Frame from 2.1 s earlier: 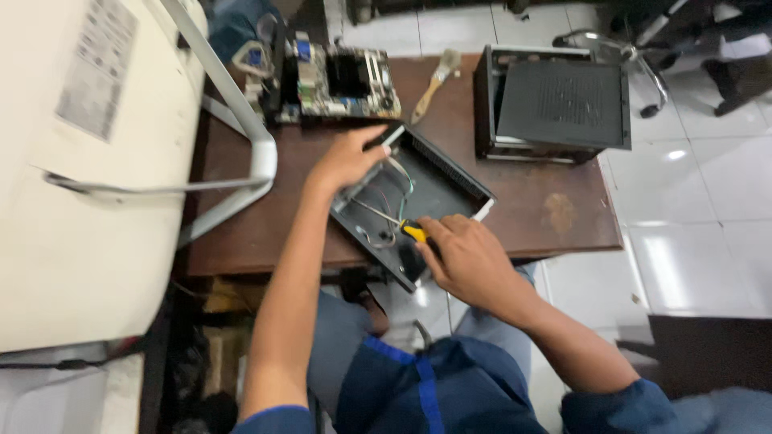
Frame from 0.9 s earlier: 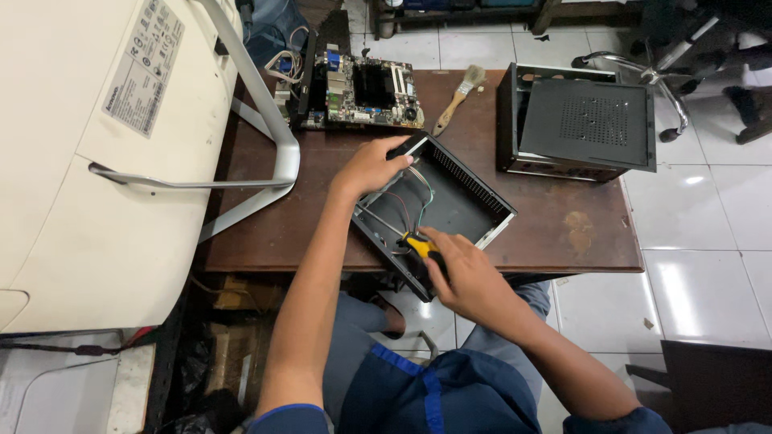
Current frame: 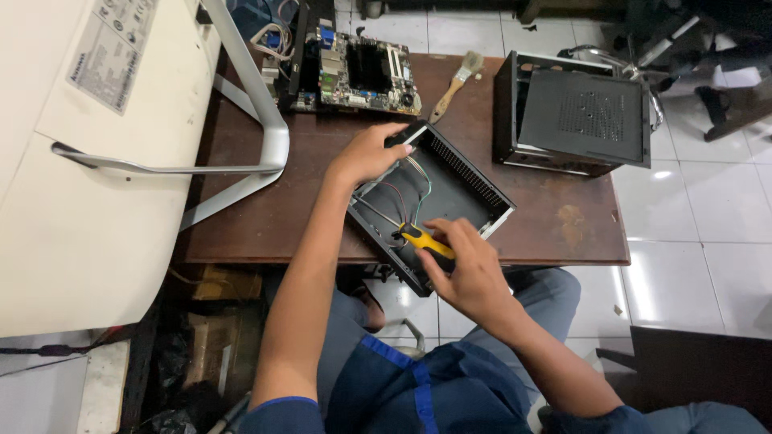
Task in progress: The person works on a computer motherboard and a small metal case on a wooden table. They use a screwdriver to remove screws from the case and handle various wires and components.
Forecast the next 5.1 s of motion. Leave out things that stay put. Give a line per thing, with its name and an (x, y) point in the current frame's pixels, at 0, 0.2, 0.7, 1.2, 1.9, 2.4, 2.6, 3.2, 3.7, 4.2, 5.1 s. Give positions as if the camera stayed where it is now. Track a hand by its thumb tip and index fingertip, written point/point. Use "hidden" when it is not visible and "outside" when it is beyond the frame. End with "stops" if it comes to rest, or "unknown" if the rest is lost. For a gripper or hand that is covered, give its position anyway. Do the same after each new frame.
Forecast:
right hand: (420, 251)/(425, 225) (422, 249)/(425, 222) (423, 260)/(423, 238) (421, 261)/(434, 238) (421, 267)/(436, 239) (427, 256)/(440, 238) (434, 250)/(434, 234) (444, 244)/(431, 236) (425, 264)/(433, 230) (425, 260)/(433, 235) (434, 256)/(432, 224)

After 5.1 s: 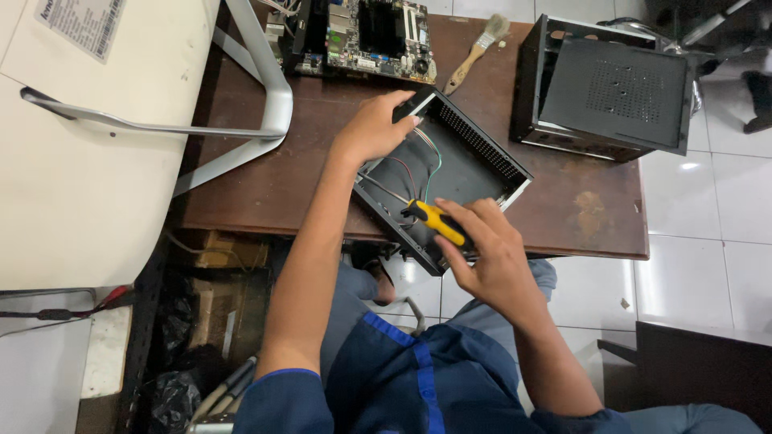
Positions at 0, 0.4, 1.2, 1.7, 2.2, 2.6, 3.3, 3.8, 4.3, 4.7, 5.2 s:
yellow and black screwdriver: (419, 210) (427, 209) (434, 212) (439, 213) (422, 217) (407, 228) (421, 225) (434, 246) (438, 245) (428, 239) (423, 228)
right hand: (438, 237)/(437, 203) (433, 231)/(436, 211) (437, 239)/(430, 218) (437, 227)/(436, 208) (444, 227)/(444, 203) (416, 246)/(426, 220) (438, 235)/(445, 208) (439, 235)/(442, 212) (443, 235)/(443, 204) (446, 219)/(443, 196) (443, 230)/(444, 206)

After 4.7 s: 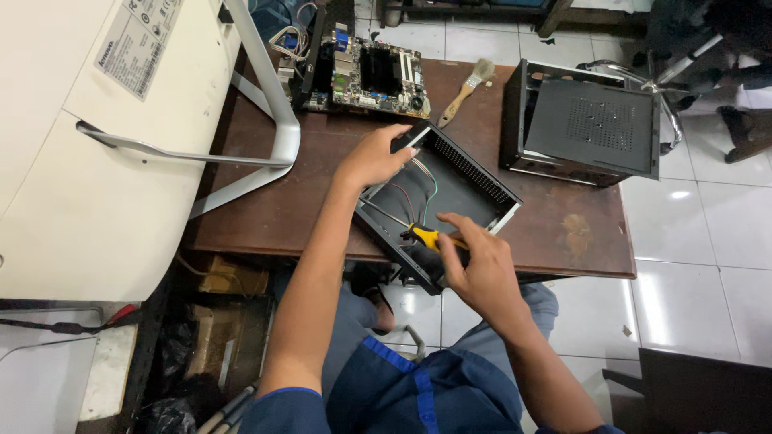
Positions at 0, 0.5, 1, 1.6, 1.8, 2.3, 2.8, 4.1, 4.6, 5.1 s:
yellow and black screwdriver: (419, 231) (423, 231) (456, 226) stops
left hand: (413, 151)/(412, 128) (414, 153)/(413, 130) (412, 133)/(413, 131) (415, 134)/(412, 131) stops
right hand: (440, 237)/(437, 216) (437, 248)/(438, 225) (368, 203)/(368, 206) (361, 203)/(364, 209) (364, 200)/(361, 207) (365, 202)/(364, 207) (363, 199)/(361, 207) (362, 200)/(368, 200) (360, 200)/(365, 199) (361, 200)/(357, 207)

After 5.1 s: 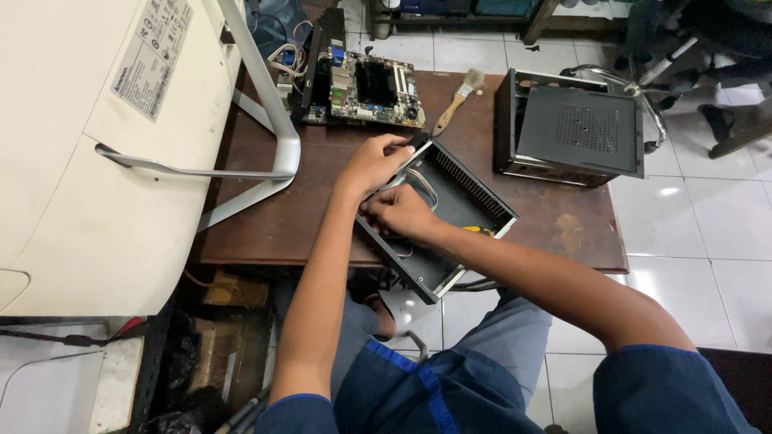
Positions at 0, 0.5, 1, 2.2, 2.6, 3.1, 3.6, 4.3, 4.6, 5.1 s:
open black metal case tray: (434, 217) (435, 218) (435, 218) (435, 220) (430, 219) (416, 232) (407, 240) (410, 242) stops
yellow and black screwdriver: (467, 228) (467, 228) (467, 228) (467, 228) (467, 228) (429, 244) (411, 252) stops
black front panel with small circuit board and wires: (391, 163) (393, 162) (393, 163) (393, 168) (392, 169) (383, 173) stops
left hand: (414, 148)/(410, 141) (414, 149)/(409, 141) (415, 153)/(411, 142) (412, 153)/(411, 147) (412, 153)/(409, 145) (408, 180)/(408, 159) (395, 183)/(404, 164) (396, 182)/(403, 163) stops
right hand: (362, 209)/(358, 216) (365, 209)/(366, 205) (364, 211)/(367, 207) (465, 141)/(470, 140) (458, 221)/(456, 208) (428, 259)/(431, 247) (459, 170)/(461, 152) (454, 145)/(450, 143) (451, 159)/(450, 154) (456, 129)/(455, 120)

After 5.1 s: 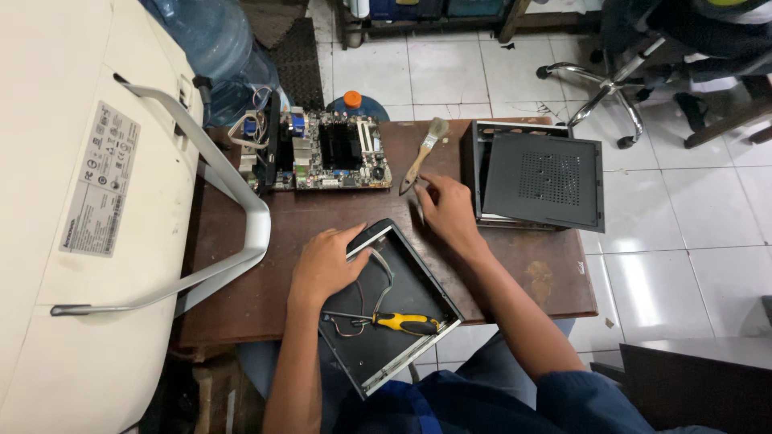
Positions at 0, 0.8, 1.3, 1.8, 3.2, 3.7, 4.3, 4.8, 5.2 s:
open black metal case tray: (384, 307) (373, 304) (369, 305) (372, 299) (369, 308) (392, 298) (461, 205) (526, 168) (516, 162)
yellow and black screwdriver: (382, 319) (376, 321) (383, 292) (383, 304) (404, 283) (419, 241) (576, 183) (614, 172) (606, 174)
black front panel with small circuit board and wires: (350, 248) (337, 242) (313, 184) (317, 179) (136, 191) (293, 262) (301, 270) (305, 269) (359, 267)
left hand: (366, 251)/(364, 228) (341, 229)/(341, 224) (318, 190)/(312, 171) (298, 175)/(299, 159) (92, 180)/(102, 157) (278, 250)/(281, 248) (287, 254)/(290, 244) (291, 253)/(295, 243) (363, 253)/(368, 245)
right hand: (419, 188)/(418, 178) (384, 317)/(384, 304) (383, 319)/(384, 305) (392, 320)/(384, 302) (389, 299)/(391, 258) (422, 257)/(422, 237) (533, 158)/(557, 162) (587, 155)/(606, 158) (567, 151)/(595, 149)

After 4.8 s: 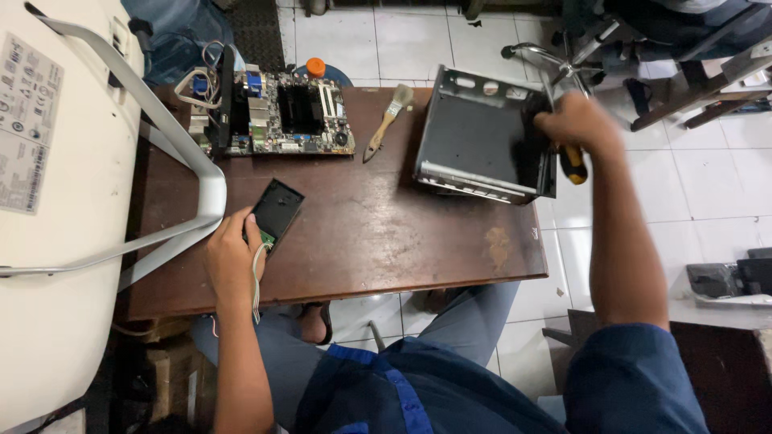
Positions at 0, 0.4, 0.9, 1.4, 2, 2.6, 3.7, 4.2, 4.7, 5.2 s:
open black metal case tray: (485, 135) (475, 129) (473, 127) stops
yellow and black screwdriver: (564, 139) (557, 141) (556, 103) (446, 190) (347, 219) (334, 259) (386, 221) (332, 209) (330, 214) (345, 225)
black front panel with small circuit board and wires: (263, 236) (320, 233) (327, 230) (318, 234) (318, 234) (320, 244) (301, 247) (299, 242) (302, 242) (310, 245)
left hand: (247, 219)/(252, 210) (324, 219)/(330, 211) (328, 214)/(328, 197) (413, 258)/(408, 231) (355, 258)/(315, 209) (319, 235)/(285, 231) (339, 265)/(332, 235) (322, 238)/(325, 231) (324, 238)/(327, 229) (334, 241)/(340, 235)
right hand: (540, 121)/(557, 124) (522, 117)/(548, 116) (524, 92)/(563, 70) (441, 156)/(459, 152) (348, 231)/(340, 217) (339, 275)/(347, 256) (391, 220)/(415, 192) (325, 214)/(335, 180) (326, 220)/(335, 189) (349, 215)/(356, 186)

